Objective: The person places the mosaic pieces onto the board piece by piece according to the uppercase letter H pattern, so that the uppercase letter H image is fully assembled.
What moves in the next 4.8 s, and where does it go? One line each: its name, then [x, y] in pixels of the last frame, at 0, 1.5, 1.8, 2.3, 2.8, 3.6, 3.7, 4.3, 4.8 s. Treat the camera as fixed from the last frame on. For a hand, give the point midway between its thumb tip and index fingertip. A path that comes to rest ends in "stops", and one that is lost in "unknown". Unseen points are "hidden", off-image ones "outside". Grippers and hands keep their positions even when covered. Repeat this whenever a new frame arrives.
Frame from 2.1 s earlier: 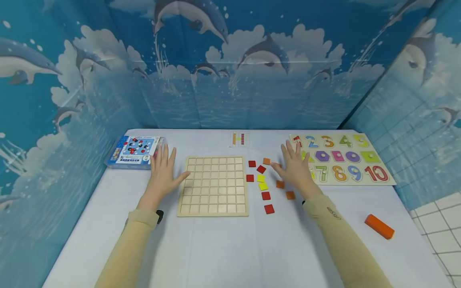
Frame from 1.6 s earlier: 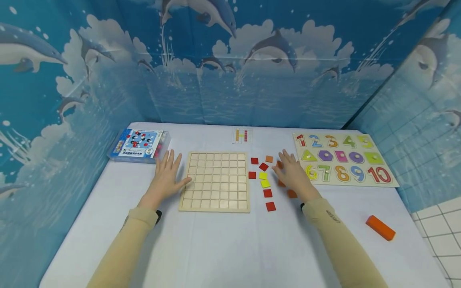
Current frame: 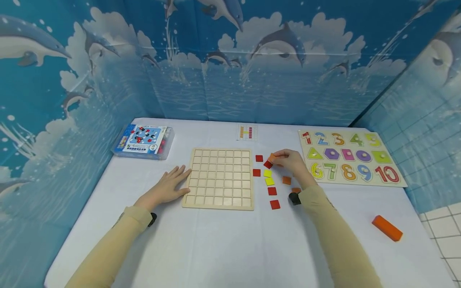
orange square tile: [272, 158] [206, 160] stops
orange square tile: [287, 180] [287, 180] [287, 180] [287, 180] [287, 180] [288, 181] [287, 181] [287, 181] [276, 177]
right hand: [279, 158] [214, 157] [216, 157] [235, 156] [290, 169] [293, 179] [293, 179] [293, 182] [283, 177]

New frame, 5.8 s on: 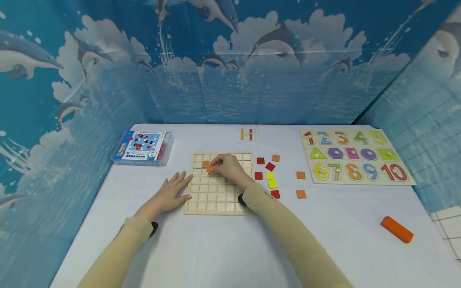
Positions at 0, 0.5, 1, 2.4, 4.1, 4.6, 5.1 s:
orange square tile: [276, 158] [276, 158] [276, 158] hidden [276, 158] [254, 158] [213, 173]
right hand: [218, 168] [213, 169] [213, 170] [272, 154] [284, 158] [263, 157] [222, 172]

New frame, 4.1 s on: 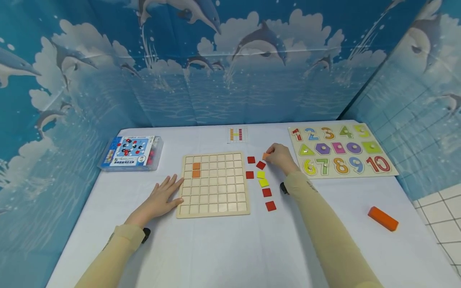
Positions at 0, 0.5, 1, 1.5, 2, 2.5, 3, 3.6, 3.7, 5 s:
orange square tile: [266, 156] [244, 157] [203, 174] [195, 180] stops
right hand: [274, 156] [253, 156] [213, 173] [203, 178] [203, 179] [204, 178] [238, 168] [284, 173] [289, 176] [297, 192]

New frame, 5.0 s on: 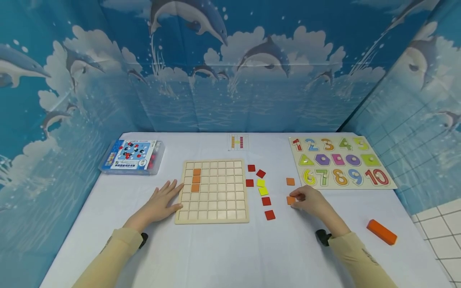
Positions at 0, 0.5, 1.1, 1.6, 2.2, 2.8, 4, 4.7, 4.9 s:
orange square tile: [291, 200] [292, 201] [262, 189] [219, 188] [196, 193] stops
right hand: [297, 202] [299, 202] [270, 189] [227, 188] [204, 192] [201, 194] [246, 183] [291, 177] [291, 178]

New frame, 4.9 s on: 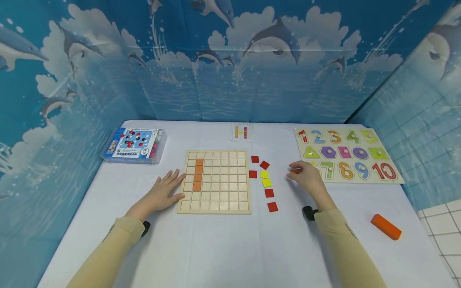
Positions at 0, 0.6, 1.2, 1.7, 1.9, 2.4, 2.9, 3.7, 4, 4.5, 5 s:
orange square tile: [294, 174] [294, 173] [295, 173] [293, 175] [289, 175] [251, 174] [210, 184] [195, 195] stops
right hand: [296, 171] [296, 173] [295, 177] [295, 178] [291, 178] [256, 175] [216, 182] [202, 195] [204, 195] [218, 187] [262, 172]

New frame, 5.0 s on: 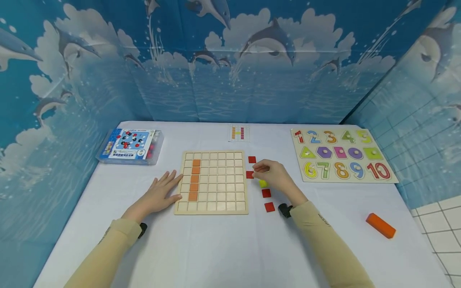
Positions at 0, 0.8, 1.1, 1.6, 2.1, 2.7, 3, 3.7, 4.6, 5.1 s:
yellow square tile: [261, 175] [261, 175] [261, 175] [261, 174] [255, 171] [212, 174] [203, 177] stops
right hand: [259, 172] [266, 172] [266, 174] [266, 175] [260, 172] [219, 173] [211, 176] [212, 177] [239, 172] [264, 174]

